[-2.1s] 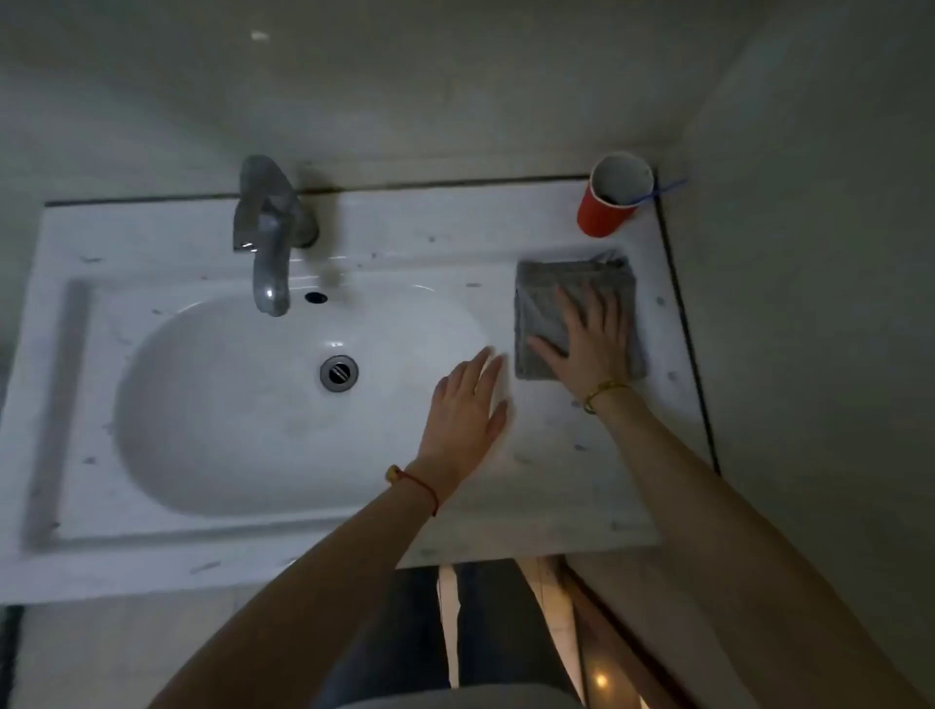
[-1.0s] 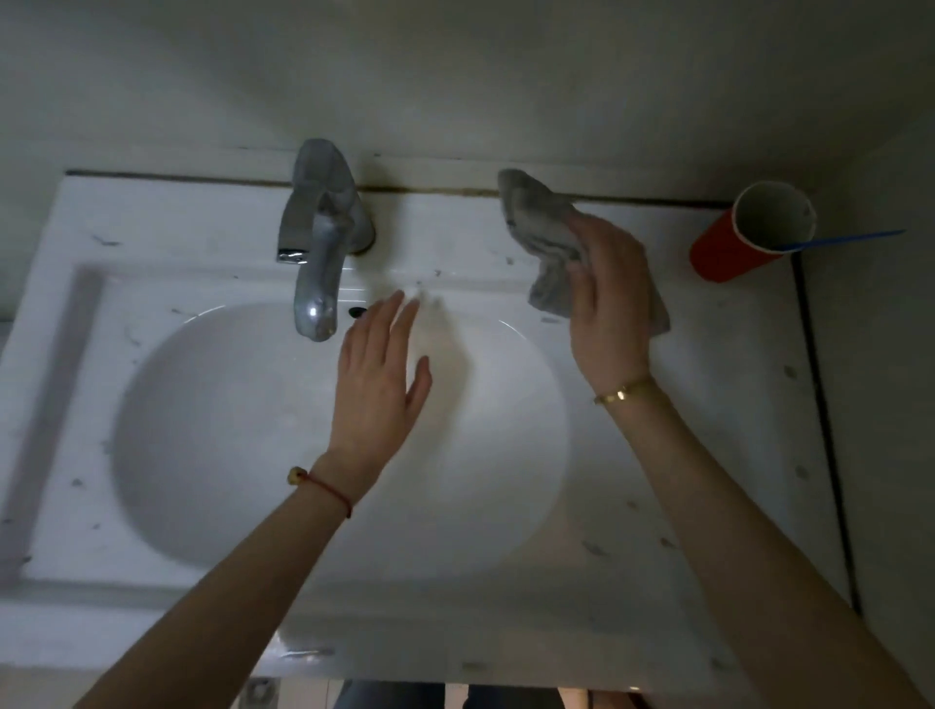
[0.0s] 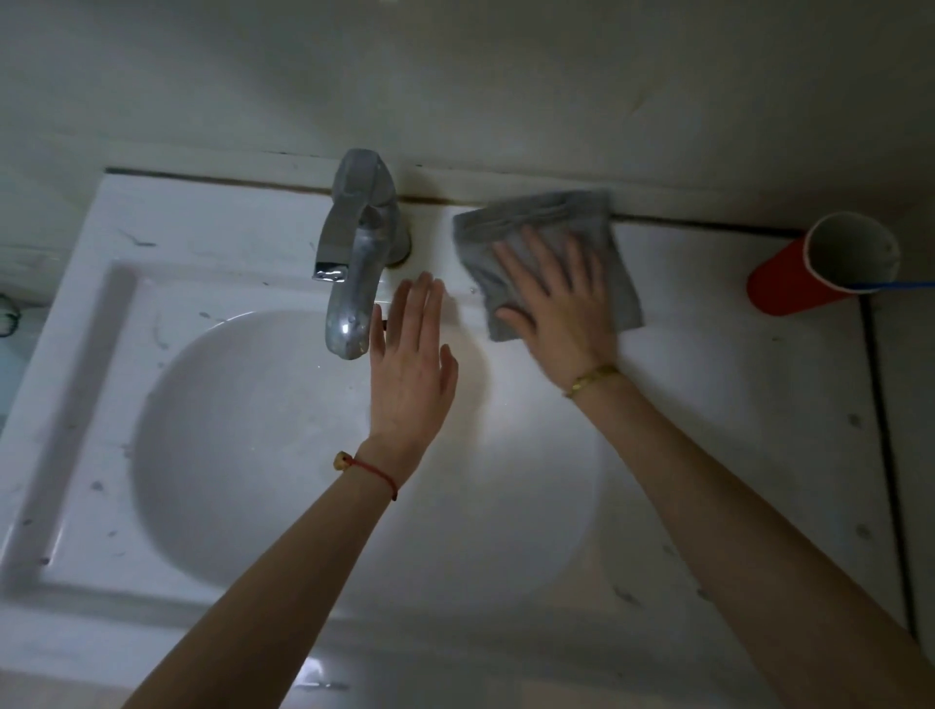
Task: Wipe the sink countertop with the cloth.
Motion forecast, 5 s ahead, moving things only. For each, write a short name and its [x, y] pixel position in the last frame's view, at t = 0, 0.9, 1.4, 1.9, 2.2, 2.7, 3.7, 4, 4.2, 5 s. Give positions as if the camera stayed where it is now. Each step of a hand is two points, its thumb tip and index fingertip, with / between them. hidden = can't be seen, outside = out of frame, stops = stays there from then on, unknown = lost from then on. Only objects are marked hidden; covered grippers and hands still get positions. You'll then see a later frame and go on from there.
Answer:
grey cloth: [544, 265] [630, 274] [635, 277] [600, 278] [650, 396] [676, 430] [669, 459] [709, 395] [688, 447] [643, 433]
left hand: [436, 347]/[428, 282] [435, 347]/[431, 281] [487, 330]/[491, 269] [483, 329]/[491, 269] [496, 330]/[494, 270] [588, 331]/[601, 276] [577, 331]/[602, 276] stops
right hand: [499, 307]/[507, 245] [589, 302]/[605, 249] [590, 303]/[601, 253] [561, 314]/[566, 263] [630, 430]/[621, 390] [624, 465]/[640, 418] [619, 482]/[641, 431] [652, 395]/[682, 360] [641, 459]/[660, 408] [592, 448]/[615, 400]

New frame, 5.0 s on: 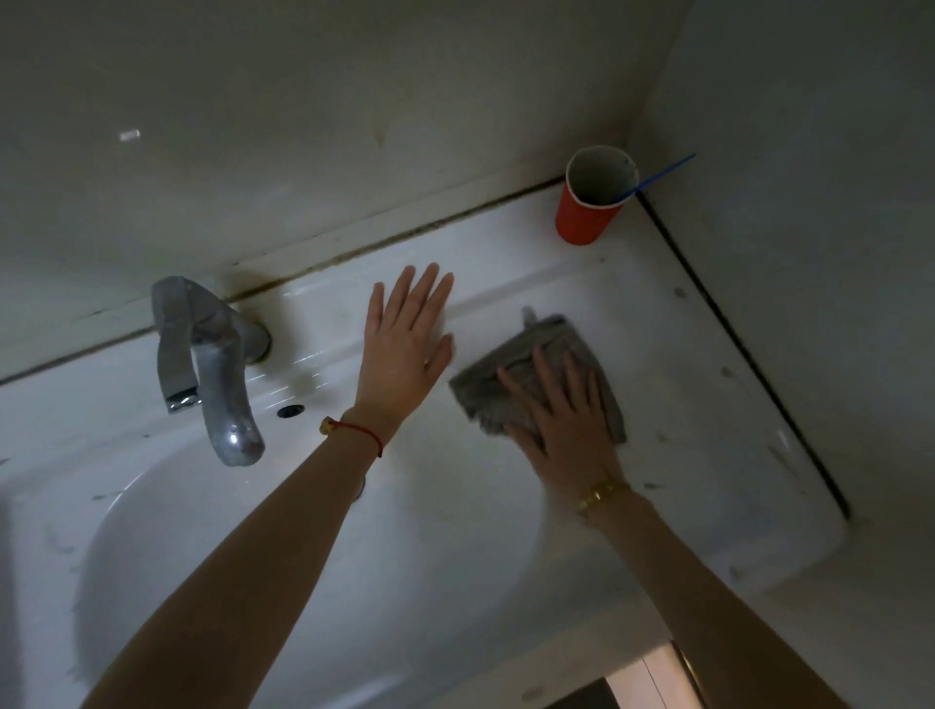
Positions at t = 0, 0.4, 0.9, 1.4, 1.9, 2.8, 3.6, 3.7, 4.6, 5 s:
grey cloth: [541, 383] [557, 352] [560, 343] [695, 313] [692, 350] [755, 450] [652, 288] [660, 300] [710, 377] [734, 421]
left hand: [448, 330]/[442, 276] [450, 331]/[443, 277] [449, 330]/[442, 276] [552, 395]/[556, 344] stops
right hand: [508, 417]/[508, 368] [514, 372]/[526, 334] [524, 367]/[530, 325] [690, 334]/[691, 295] [664, 371]/[670, 323] [726, 483]/[736, 423] [637, 317]/[634, 269] [645, 334]/[646, 283] [685, 410]/[683, 355] [716, 446]/[714, 393]

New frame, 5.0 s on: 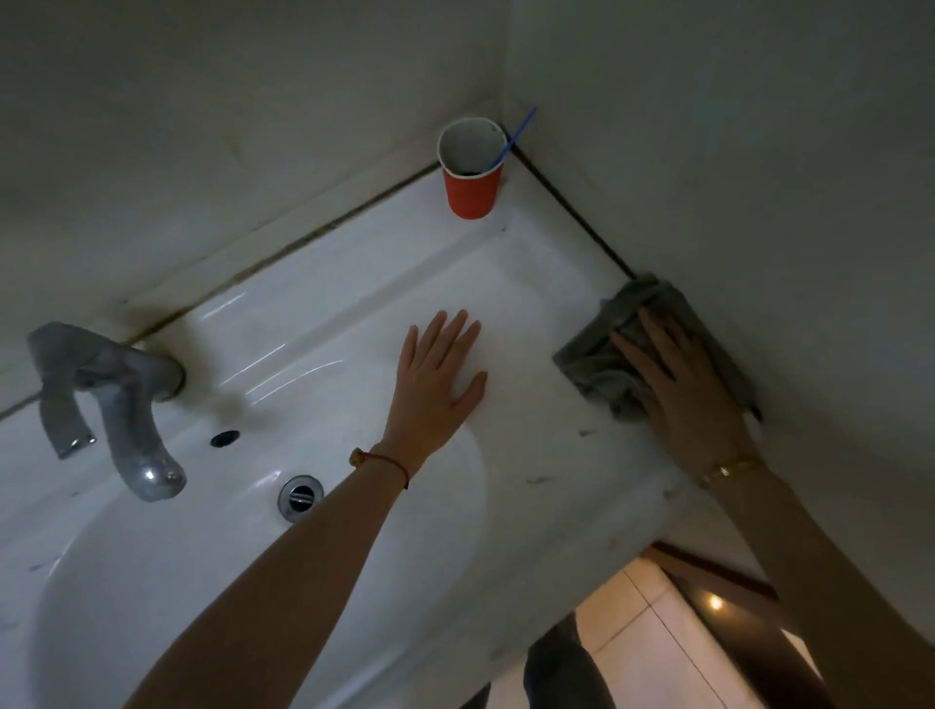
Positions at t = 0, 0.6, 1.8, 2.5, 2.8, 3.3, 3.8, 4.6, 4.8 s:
grey cloth: [649, 354] [686, 411] [577, 409] [598, 313] [588, 270] [576, 260] [569, 254] [699, 408] [701, 411]
right hand: [638, 381]/[625, 332] [669, 432]/[671, 390] [536, 434]/[543, 376] [608, 329]/[600, 280] [578, 311]/[564, 263] [565, 291]/[552, 246] [559, 288]/[543, 244] [683, 429]/[682, 380] [676, 423]/[689, 376]

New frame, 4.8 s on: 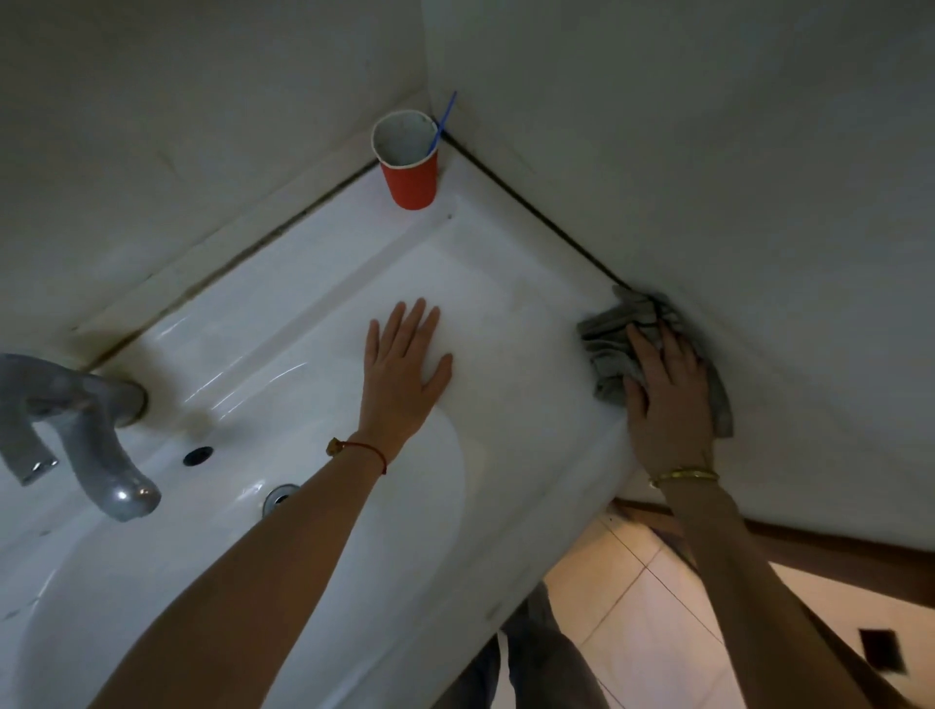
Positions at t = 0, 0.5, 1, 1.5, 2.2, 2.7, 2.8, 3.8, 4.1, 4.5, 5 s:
grey cloth: [652, 358] [666, 386] [647, 408] [650, 400] [619, 438] [580, 471] [578, 478] [450, 616] [449, 610] [481, 579] [516, 531]
left hand: [443, 354]/[431, 311] [478, 380]/[478, 336] [483, 400]/[487, 354] [485, 399]/[487, 353] [486, 399]/[488, 352] [488, 399]/[490, 352] [488, 399]/[490, 353] [339, 705]/[372, 636] outside/[368, 642] outside/[359, 649] [337, 703]/[366, 641]
right hand: [631, 373]/[637, 328] [624, 398]/[678, 364] [596, 423]/[660, 389] [597, 416]/[670, 375] [571, 457]/[621, 412] [558, 488]/[547, 457] [562, 495]/[549, 461] [439, 651]/[439, 591] [421, 636]/[424, 588] [452, 608]/[460, 559] [491, 551]/[503, 506]

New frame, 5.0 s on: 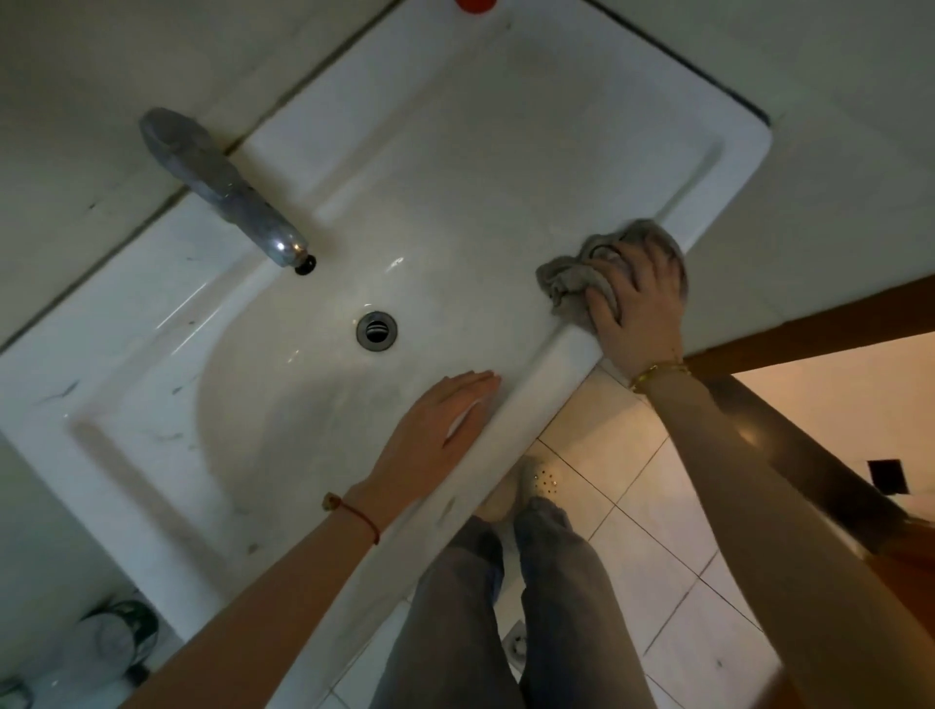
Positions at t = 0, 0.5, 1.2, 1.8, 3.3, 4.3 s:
grey cloth: [614, 272] [671, 205] [647, 246] [646, 226] [432, 485] [431, 484]
left hand: [483, 407]/[492, 375] [586, 334]/[574, 291] [603, 334]/[582, 290] [596, 337]/[574, 297] [377, 599]/[357, 546] [329, 605]/[317, 556]
right hand: [596, 287]/[596, 262] [670, 208]/[657, 196] [647, 272]/[625, 242] [646, 230]/[631, 232] [401, 503]/[412, 475] [409, 500]/[419, 477]

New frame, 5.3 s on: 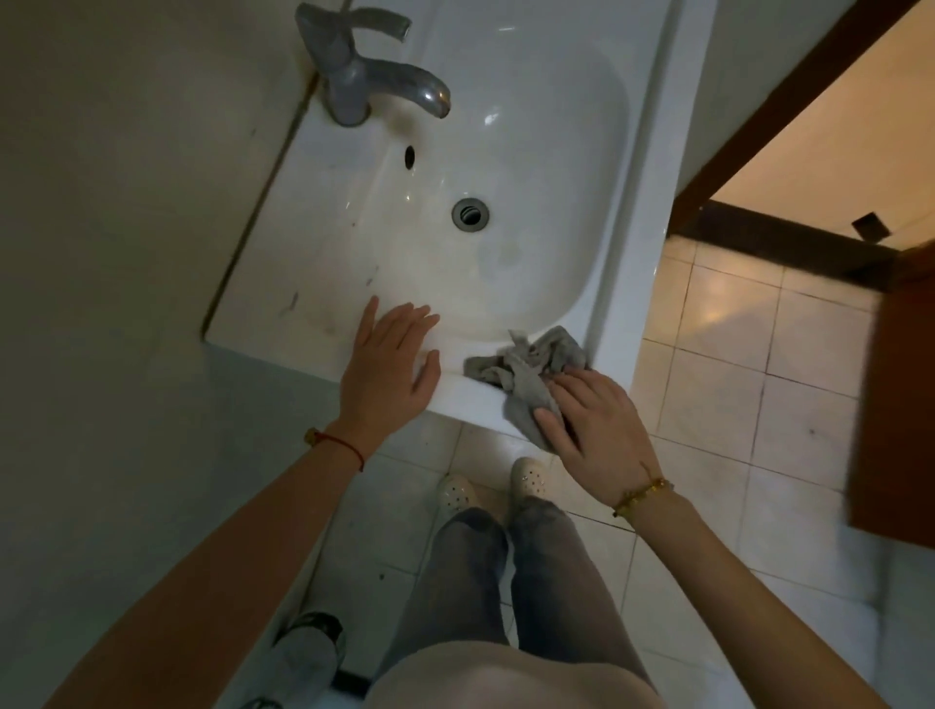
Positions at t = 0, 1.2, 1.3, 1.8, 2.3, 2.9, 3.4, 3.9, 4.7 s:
grey cloth: [532, 380] [520, 385] [483, 368] [504, 373] [525, 382] [488, 369] [549, 372] [574, 343] [557, 282]
left hand: [430, 349]/[429, 319] [367, 337]/[371, 304] [364, 333]/[367, 301] [364, 335]/[368, 306] [366, 336]/[367, 307] [367, 335]/[366, 305] [433, 364]/[406, 331] [474, 372]/[418, 360] [438, 359]/[381, 358]
right hand: [541, 404]/[540, 386] [502, 424]/[523, 380] [456, 401]/[475, 358] [486, 398]/[497, 367] [512, 406]/[522, 382] [474, 395]/[484, 368] [562, 401]/[553, 382] [598, 366]/[582, 351] [553, 273]/[541, 266]

